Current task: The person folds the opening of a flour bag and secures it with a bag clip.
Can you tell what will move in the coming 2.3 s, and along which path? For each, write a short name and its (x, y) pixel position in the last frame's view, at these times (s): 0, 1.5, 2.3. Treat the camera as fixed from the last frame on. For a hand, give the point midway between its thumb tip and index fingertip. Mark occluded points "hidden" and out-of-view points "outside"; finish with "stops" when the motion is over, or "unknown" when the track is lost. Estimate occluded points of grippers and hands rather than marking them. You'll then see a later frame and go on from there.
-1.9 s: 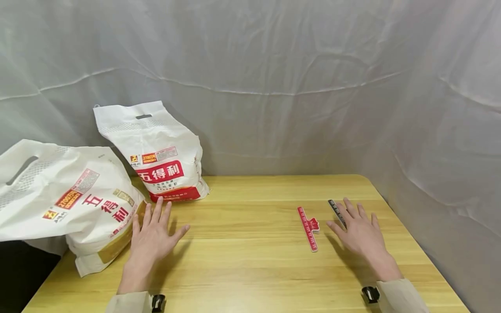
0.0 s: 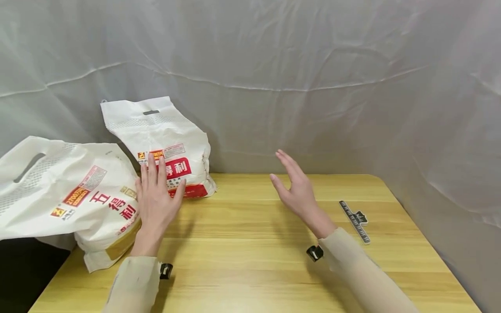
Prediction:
right hand: (275, 165) (202, 162) (197, 161)

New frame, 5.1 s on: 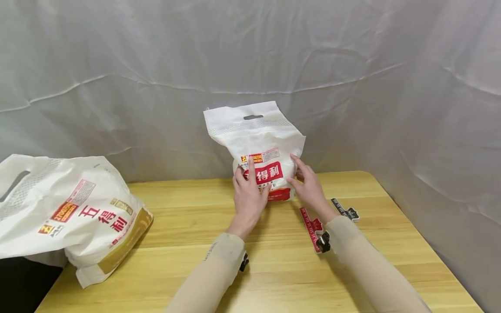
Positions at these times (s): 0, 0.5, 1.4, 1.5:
white flour bag with red label and red base: (261, 154) (276, 153) stops
left hand: (262, 172) (274, 172) (263, 155) (263, 147)
right hand: (291, 166) (305, 165) (322, 149) (323, 144)

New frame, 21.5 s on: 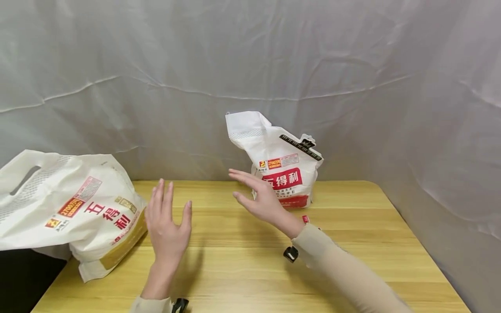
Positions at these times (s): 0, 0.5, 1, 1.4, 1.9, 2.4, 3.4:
left hand: (181, 193) (128, 212) (86, 230) (81, 239) (93, 234) (94, 234) (97, 231)
right hand: (233, 184) (196, 185) (166, 189) (155, 193) (140, 199) (136, 197) (141, 198)

